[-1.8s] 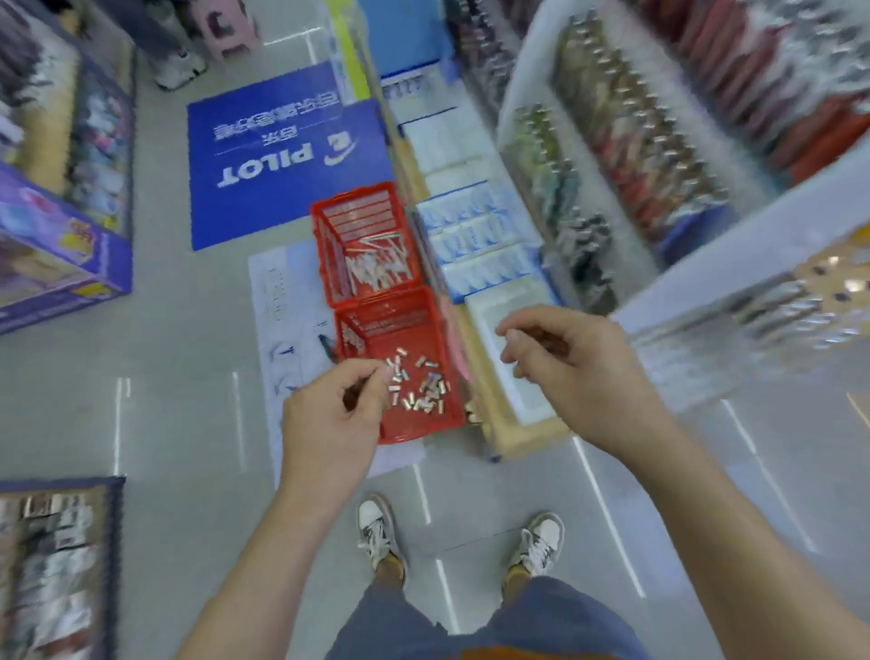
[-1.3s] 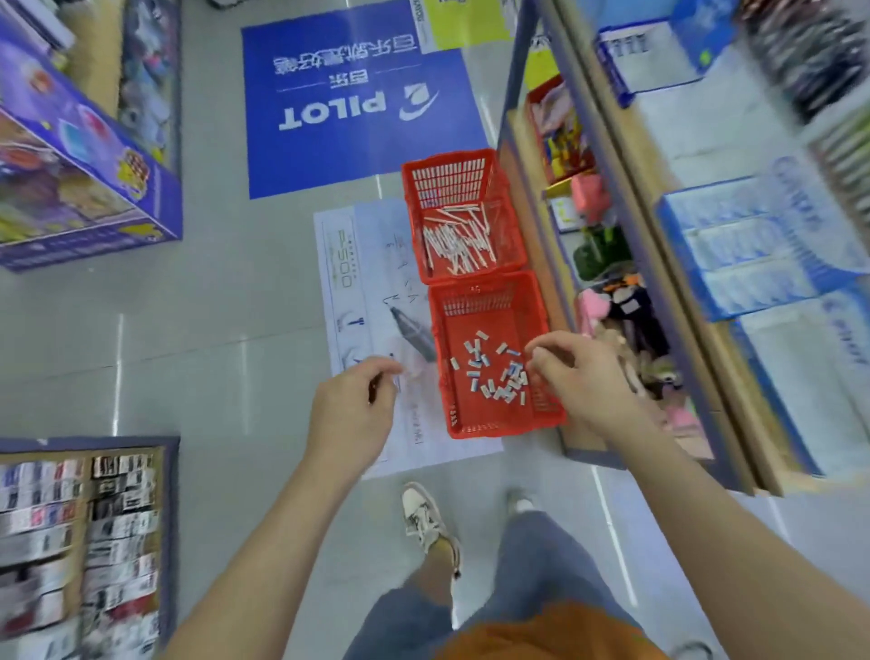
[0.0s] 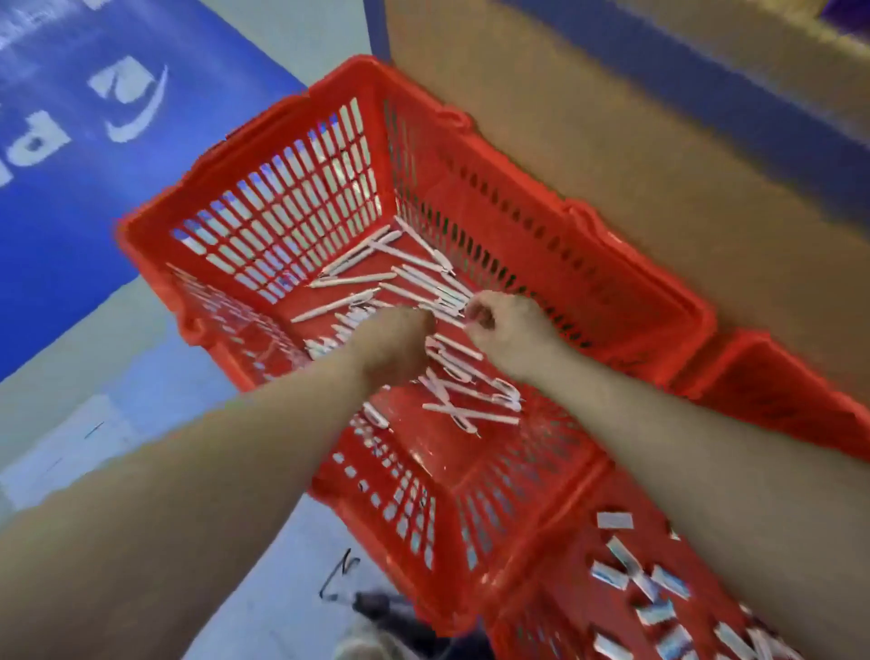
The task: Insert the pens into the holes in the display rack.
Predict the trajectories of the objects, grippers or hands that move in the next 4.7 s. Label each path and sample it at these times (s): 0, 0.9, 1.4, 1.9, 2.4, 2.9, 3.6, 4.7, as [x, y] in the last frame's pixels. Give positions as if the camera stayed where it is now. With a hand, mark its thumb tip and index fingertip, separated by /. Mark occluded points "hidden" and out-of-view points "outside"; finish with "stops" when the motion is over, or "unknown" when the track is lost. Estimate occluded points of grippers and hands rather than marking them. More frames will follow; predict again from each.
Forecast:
bunch of white pens: hidden [437, 347] [478, 228] hidden hidden hidden hidden hidden
handful of white pens: hidden [375, 278] [385, 262] hidden hidden hidden hidden hidden
left hand: [414, 350]/[426, 328] [366, 297]/[352, 313] [464, 248]/[452, 272] unknown
right hand: [467, 324]/[464, 319] [448, 363]/[451, 375] [467, 201]/[431, 252] unknown

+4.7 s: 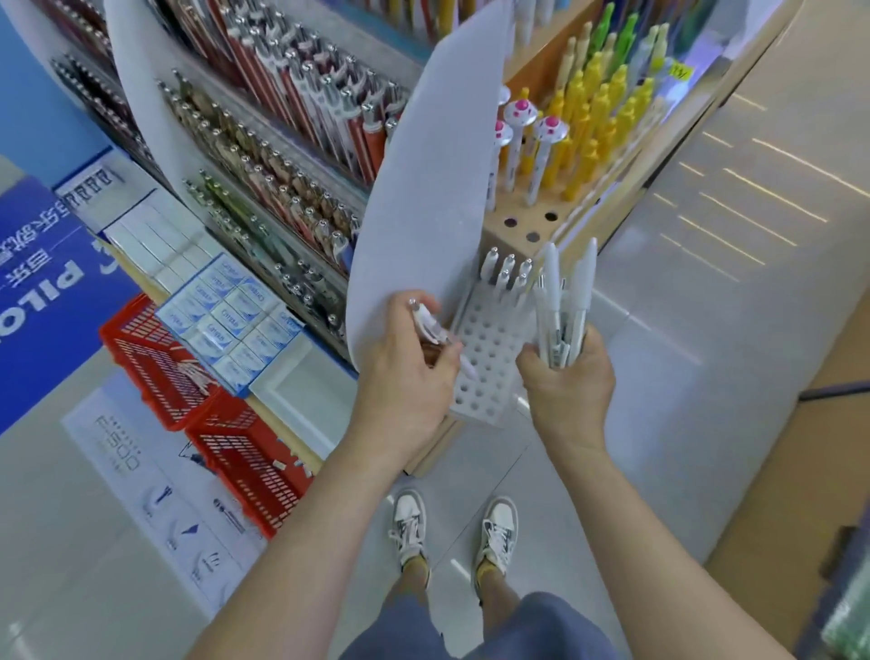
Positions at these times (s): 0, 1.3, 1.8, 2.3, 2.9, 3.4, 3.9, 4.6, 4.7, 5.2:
bunch of white pens: [564, 310] [572, 308] [573, 308] [586, 330] [584, 330] [624, 318] [659, 298] [601, 316] [599, 316] [592, 318]
white pen: [440, 336] [477, 291] [484, 288] [489, 288] [486, 283] stops
white pen: hidden hidden hidden hidden hidden [586, 329] [497, 320] [496, 324] [510, 323] [523, 304]
left hand: [456, 337]/[443, 311] [485, 296]/[482, 283] [486, 275]/[478, 279] [466, 325]/[480, 259] [461, 307]/[482, 241] [594, 371]/[582, 309] [472, 336]/[479, 329] [502, 326]/[488, 333] [513, 320]/[497, 326] [530, 291]/[518, 298]
right hand: [529, 348]/[549, 344] [539, 350]/[560, 342] [532, 348]/[551, 345] [539, 346]/[549, 347] [534, 346]/[541, 350] [580, 334]/[553, 326] [606, 311]/[602, 316] [553, 334]/[559, 334] [554, 333]/[553, 332] [553, 335]/[549, 331]

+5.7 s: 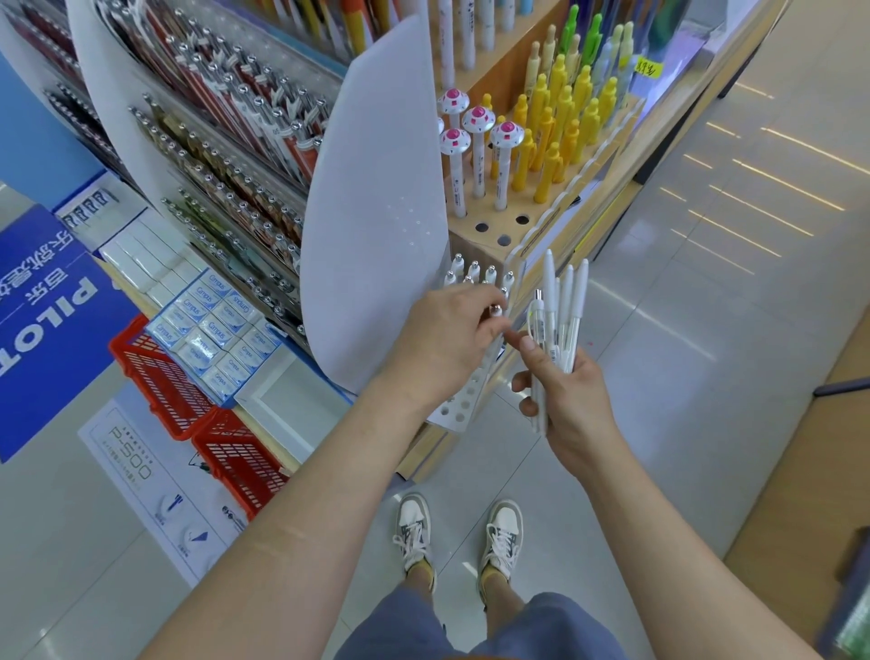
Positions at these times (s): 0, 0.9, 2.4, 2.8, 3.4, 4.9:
white pen: hidden hidden [455, 298] [474, 310] stops
left hand: [505, 311]/[501, 303] [501, 322]/[502, 298] [458, 295]/[456, 274] [474, 310]/[477, 296] [478, 319]/[468, 289] [462, 305]/[460, 296]
right hand: [520, 339]/[518, 336] [536, 336]/[525, 342] [536, 341]/[538, 365] [530, 346]/[531, 364] [531, 340]/[518, 363] [540, 364]/[524, 353]

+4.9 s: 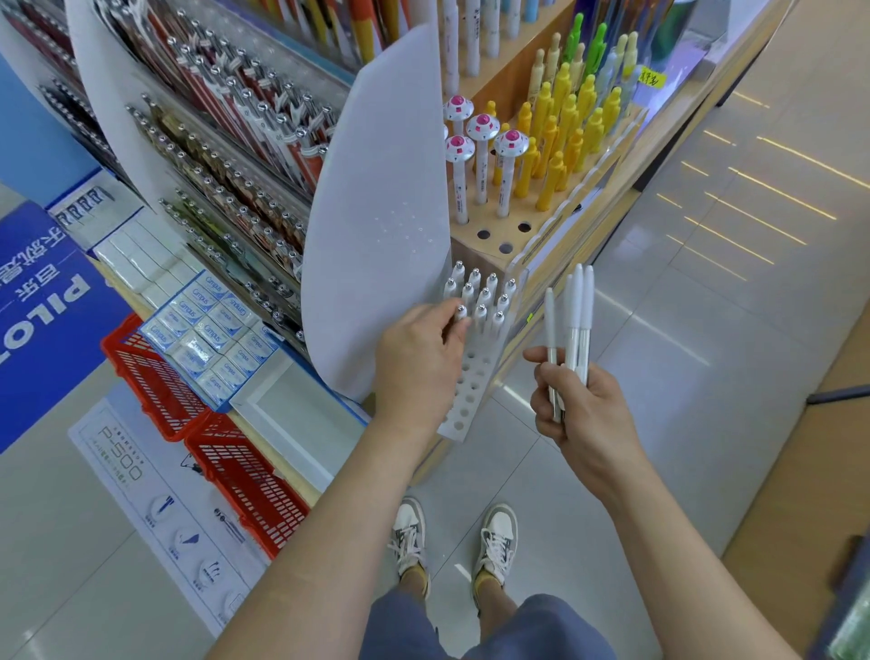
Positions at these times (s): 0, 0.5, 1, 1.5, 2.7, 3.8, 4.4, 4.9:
bunch of white pens: [571, 333] [566, 329] [539, 336] [560, 314] [562, 329] [548, 340] [584, 316] [572, 319]
white pen: hidden hidden [490, 343] [535, 409] [431, 313] [443, 306] stops
white pen: hidden hidden hidden hidden hidden hidden [468, 323] [472, 378]
left hand: [464, 313]/[462, 304] [461, 322]/[454, 314] [499, 323]/[520, 341] [559, 411]/[540, 408] [432, 312]/[428, 323] [437, 301]/[432, 329] [472, 344]/[489, 370] [456, 382]/[437, 365]
right hand: [541, 373]/[525, 362] [533, 369]/[515, 359] [509, 368]/[486, 385] [527, 351]/[499, 366] [538, 355]/[514, 352] [527, 371]/[506, 358] [545, 346]/[528, 358] [536, 341]/[527, 365]

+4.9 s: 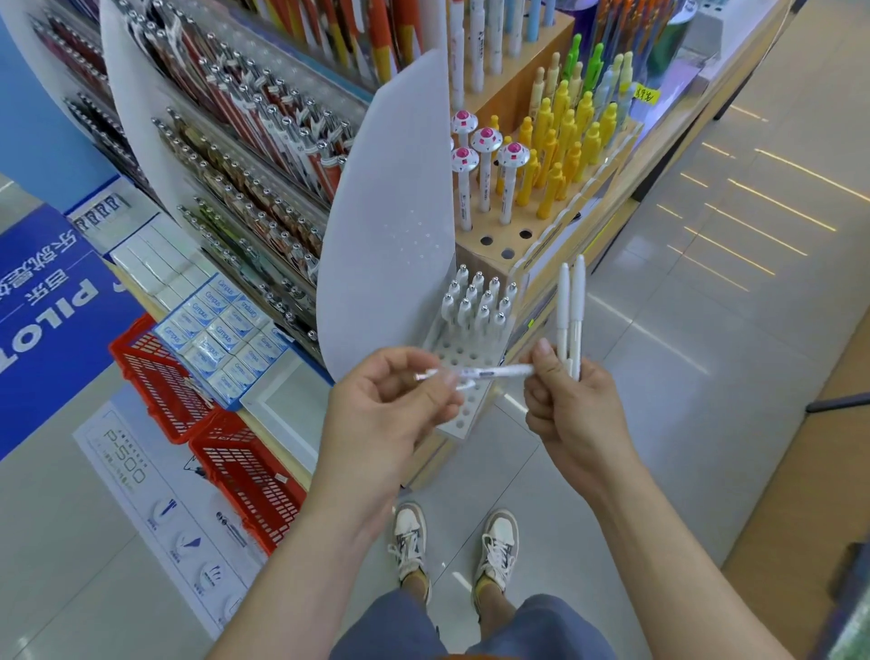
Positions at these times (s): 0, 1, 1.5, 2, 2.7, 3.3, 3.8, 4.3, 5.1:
bunch of white pens: [571, 320] [552, 339] [549, 345] [535, 339] hidden hidden hidden hidden hidden
white pen: [476, 373] [457, 333] [492, 334] stops
white pen: hidden hidden hidden [513, 343] [467, 375] [444, 327] [468, 337] [474, 333] [474, 333]
white pen: hidden hidden hidden hidden [571, 306] [565, 331] [555, 345] [524, 333] [438, 364]
left hand: [461, 377]/[443, 360] [467, 333]/[460, 334] [496, 335]/[489, 338] [532, 340]/[532, 348] [458, 361]/[456, 362] [448, 324]/[444, 329] [474, 337]/[461, 348] [461, 350]/[453, 318] [473, 354]/[460, 332]
right hand: [536, 341]/[527, 363] [529, 362]/[511, 359] [527, 366]/[507, 362] [529, 355]/[507, 395] [526, 348]/[507, 357] [568, 340]/[543, 360] [560, 361]/[529, 358] [546, 358]/[523, 350] [491, 394]/[470, 404]

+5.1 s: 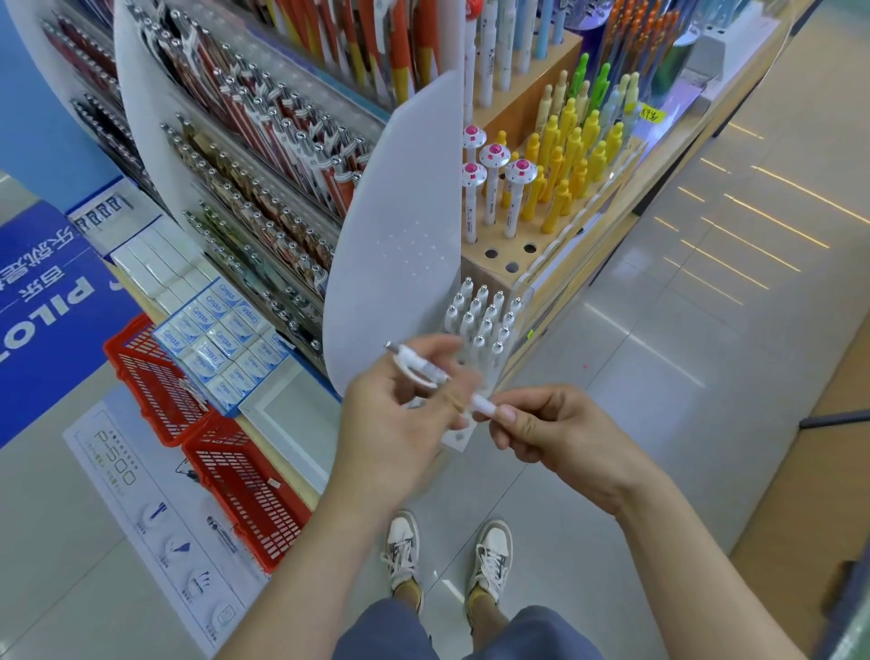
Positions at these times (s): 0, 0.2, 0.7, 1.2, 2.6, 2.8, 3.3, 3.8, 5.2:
white pen: [443, 380] [446, 364] [444, 337] [451, 341] hidden hidden hidden hidden hidden
left hand: [480, 371]/[467, 348] [428, 336]/[439, 324] [455, 329]/[450, 323] [456, 335]/[452, 345] [124, 621]/[142, 595] outside outside [21, 412]/[40, 408] [205, 367]/[214, 357]
right hand: [495, 410]/[473, 420] [492, 400]/[479, 410] [504, 388]/[502, 369] [499, 378]/[504, 361] [256, 491]/[233, 507] [118, 557]/[90, 586] outside [113, 389]/[112, 383] [227, 380]/[239, 371]

